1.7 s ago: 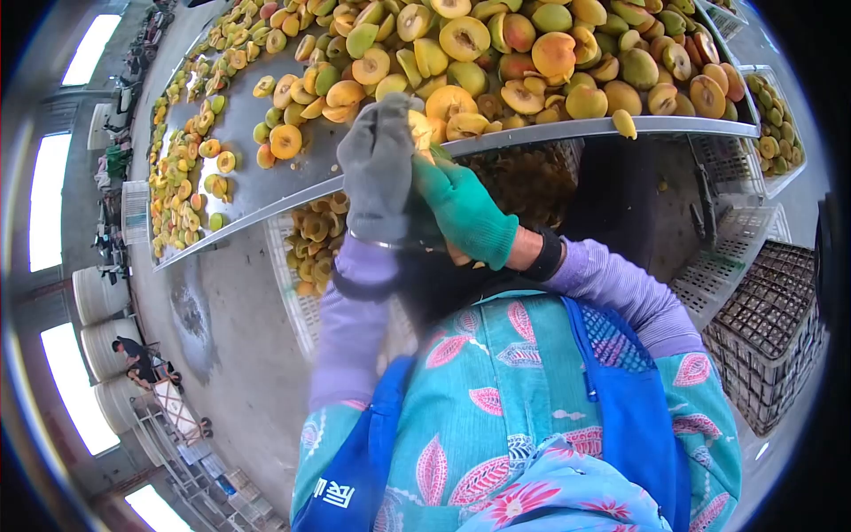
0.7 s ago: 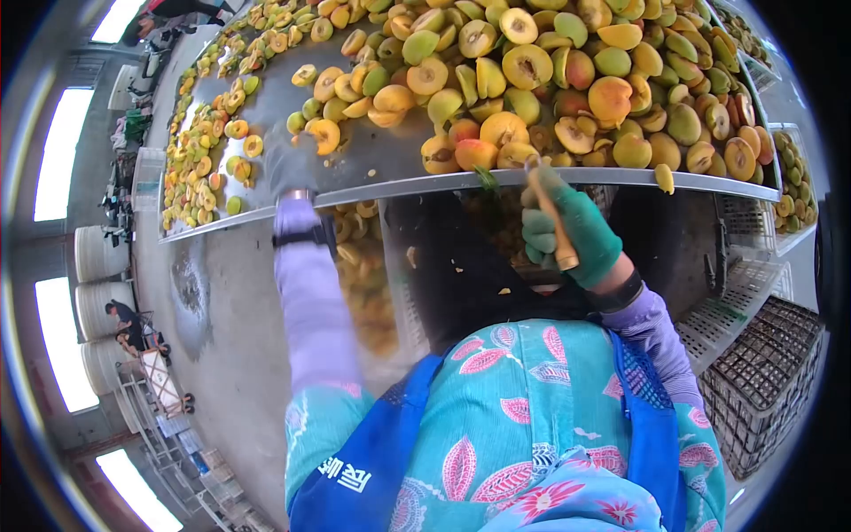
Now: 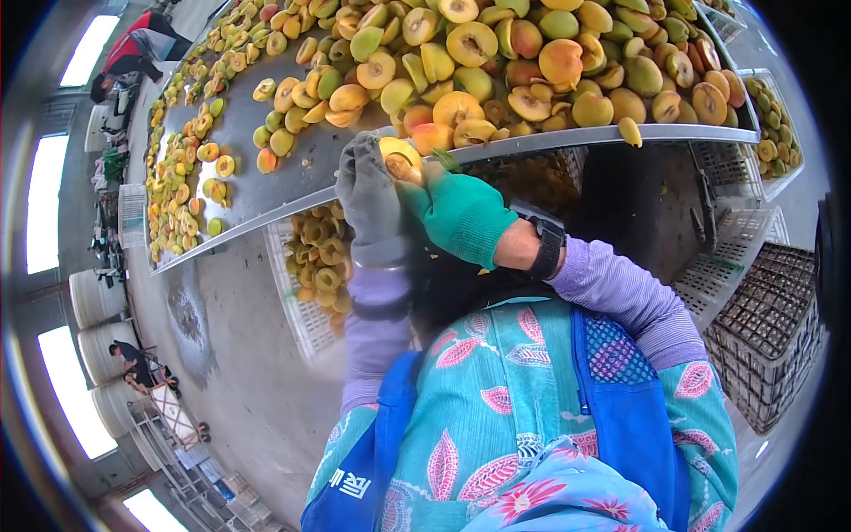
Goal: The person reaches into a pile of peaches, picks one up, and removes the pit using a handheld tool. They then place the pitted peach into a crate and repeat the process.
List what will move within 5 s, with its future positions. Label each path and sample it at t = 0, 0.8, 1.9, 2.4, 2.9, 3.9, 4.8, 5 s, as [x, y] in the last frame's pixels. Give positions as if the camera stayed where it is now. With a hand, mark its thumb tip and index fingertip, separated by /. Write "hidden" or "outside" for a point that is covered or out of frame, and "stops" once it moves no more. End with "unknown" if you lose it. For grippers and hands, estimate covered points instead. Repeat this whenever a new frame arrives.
wooden-handled pitting tool: [436, 194] [492, 200] [431, 189] [435, 196] [435, 224] [481, 117] [474, 130] [480, 117]
orange peach half: [399, 160] [338, 220] hidden hidden hidden hidden hidden hidden
red-blushed peach half: [267, 160] [267, 160] [391, 160] [404, 153] [382, 175] hidden hidden hidden
left hand: [376, 143]/[383, 131] [334, 209]/[345, 198] [375, 153]/[381, 137] [378, 135]/[406, 130] [350, 147]/[392, 148] [282, 113]/[283, 92] [343, 67]/[337, 64] [273, 32]/[271, 35]
right hand: [407, 187]/[429, 188] [479, 155]/[486, 192] [401, 195]/[414, 190] [406, 184]/[405, 189] [413, 190]/[416, 231] [473, 90]/[472, 123] [467, 102]/[469, 139] [476, 88]/[471, 128]

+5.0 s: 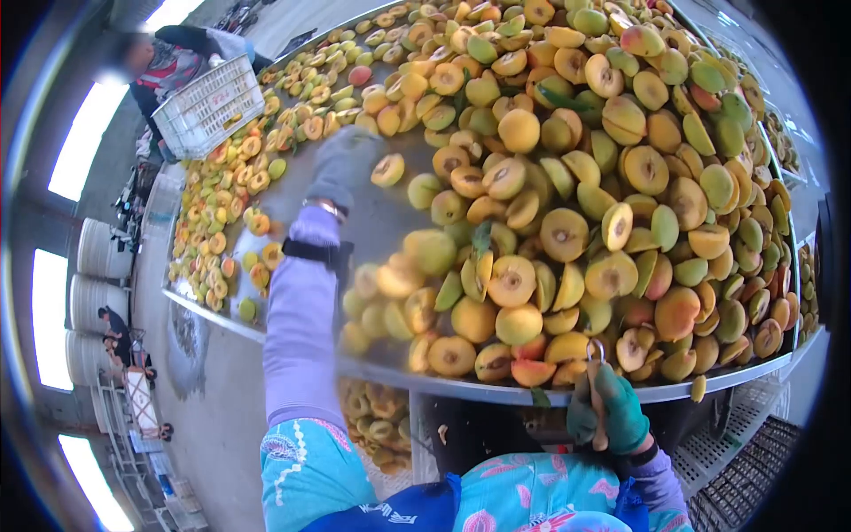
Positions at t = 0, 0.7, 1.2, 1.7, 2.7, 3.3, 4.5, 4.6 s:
wooden-handled pitting tool: [597, 395] [599, 384] [601, 374] [590, 411] [560, 453] [559, 461] [546, 501] [532, 512]
large orange peach half: hidden hidden hidden hidden [498, 411] [536, 445] [551, 450] [523, 451]
left hand: [375, 138]/[368, 134] [443, 182]/[441, 171] [396, 113]/[393, 110] [455, 195]/[455, 187] [482, 422]/[481, 382] [546, 448]/[537, 425] [534, 434]/[555, 427] [503, 450]/[524, 436]
right hand: [606, 363]/[583, 395] [611, 361]/[583, 392] [614, 358]/[586, 383] [588, 391]/[570, 409] [546, 461]/[560, 434] [545, 469]/[555, 445] [555, 468]/[539, 501] [548, 479]/[533, 515]

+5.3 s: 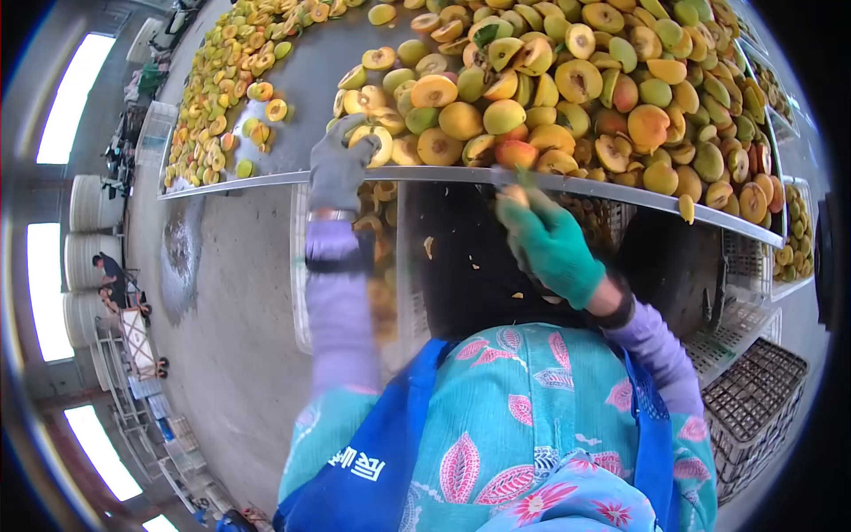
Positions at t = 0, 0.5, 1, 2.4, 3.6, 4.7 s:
wooden-handled pitting tool: [524, 222] [523, 207] [527, 227] [525, 170] [532, 251] [518, 194]
yellow-green peach half: [371, 145] [483, 165] [521, 180] hidden hidden hidden
orange peach half: hidden hidden hidden [481, 128] [517, 183] hidden
left hand: [383, 136]/[371, 124] [495, 178]/[488, 155] [503, 160]/[514, 155] [492, 101]/[487, 90] [511, 139]/[529, 157] [406, 126]/[397, 113]
right hand: [505, 202]/[499, 216] [503, 197]/[519, 195] [513, 208]/[508, 210] [509, 167]/[527, 172] [523, 200]/[513, 246] [499, 188]/[501, 189]

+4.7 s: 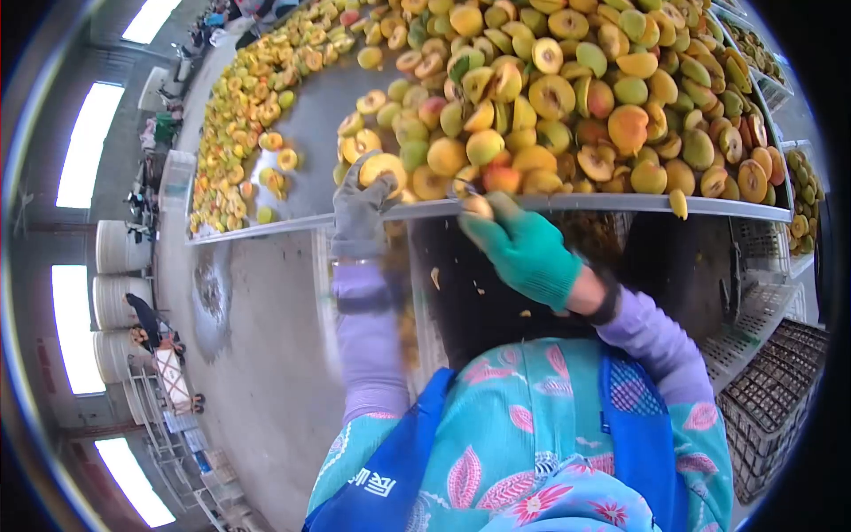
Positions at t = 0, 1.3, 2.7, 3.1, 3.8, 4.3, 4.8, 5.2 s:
wooden-handled pitting tool: [491, 223] [505, 275] [504, 261] [511, 274] [533, 267] [487, 229] [494, 242] [518, 260]
orange peach half: [382, 174] [495, 209] hidden hidden hidden hidden hidden hidden
yellow peach half: hidden [409, 208] [494, 216] [493, 214] hidden hidden hidden hidden
yellow peach half: hidden [357, 210] [357, 210] [357, 210] [349, 202] [458, 203] [480, 197] [475, 205]
left hand: [393, 172]/[386, 159] [480, 174]/[504, 185] [470, 187]/[488, 185] [477, 175]/[503, 191] [355, 196]/[337, 192] [435, 184]/[458, 171] [458, 164]/[481, 172] [448, 183]/[474, 185]
right hand: [470, 221]/[477, 221] [486, 229]/[481, 264] [485, 235]/[482, 248] [493, 228]/[492, 266] [523, 230]/[517, 263] [466, 228]/[481, 221] [475, 220]/[474, 234] [516, 216]/[518, 257]

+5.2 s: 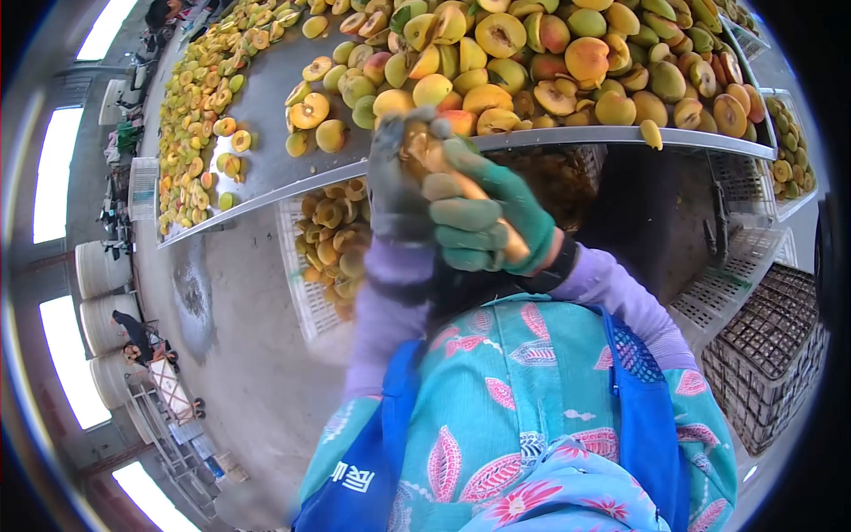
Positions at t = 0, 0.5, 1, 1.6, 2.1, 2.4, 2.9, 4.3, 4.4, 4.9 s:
wooden-handled pitting tool: [469, 194] [501, 205] [444, 174] [443, 204] [467, 176] [469, 195] [477, 205] [469, 183] [469, 186] [465, 219]
yellow peach half: [331, 136] [327, 117] [409, 142] [423, 135] [444, 132] [448, 134] [435, 140] hidden hidden hidden
yellow-green peach half: [298, 144] [298, 144] [298, 144] [298, 144] [298, 144] [298, 144] [298, 144] [430, 156] [435, 156] [445, 149]
left hand: [388, 126]/[417, 125] [331, 121]/[330, 116] [381, 124]/[406, 114] [397, 107]/[421, 108] [418, 105]/[435, 111] [422, 102]/[441, 113] [395, 112]/[433, 120] [396, 130]/[437, 125] [400, 128]/[442, 125] [426, 115]/[455, 127]
right hand: [462, 147]/[467, 189] [478, 154]/[475, 188] [418, 169]/[432, 168] [425, 157]/[407, 178] [438, 153]/[438, 171] [443, 145]/[441, 183] [449, 165]/[454, 204] [445, 172]/[460, 177] [448, 175]/[463, 175] [444, 166]/[428, 189]

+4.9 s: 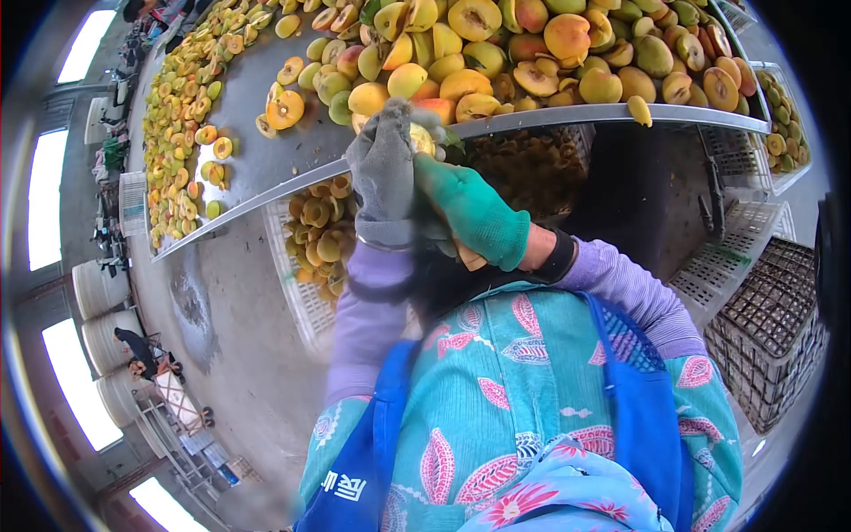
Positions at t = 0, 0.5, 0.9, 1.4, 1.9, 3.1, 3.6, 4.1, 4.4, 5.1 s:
wooden-handled pitting tool: [445, 213] [470, 186] [462, 191] [409, 167] [431, 168] [449, 165] [451, 159] [441, 137] [440, 163] [428, 219]
yellow-green peach half: [419, 141] [352, 176] hidden hidden hidden hidden hidden hidden hidden hidden
large yellow-orange peach half: [285, 109] [285, 109] [294, 109] [368, 142] [396, 126] [429, 99] [429, 91] [422, 92] [415, 93] [401, 160]
left hand: [398, 107]/[429, 117] [336, 151]/[374, 157] [292, 107]/[277, 104] [347, 129]/[355, 114] [358, 116]/[366, 104] [410, 63]/[418, 68] [406, 65]/[415, 66] [388, 72]/[412, 66] [378, 66]/[401, 65] [369, 132]/[407, 138]
right hand: [419, 159]/[406, 184] [457, 141]/[464, 182] [436, 151]/[440, 187] [385, 164]/[410, 163] [405, 157]/[426, 159] [426, 104]/[421, 145] [425, 105]/[421, 144] [420, 117]/[430, 135] [407, 114]/[410, 154] [386, 176]/[398, 216]

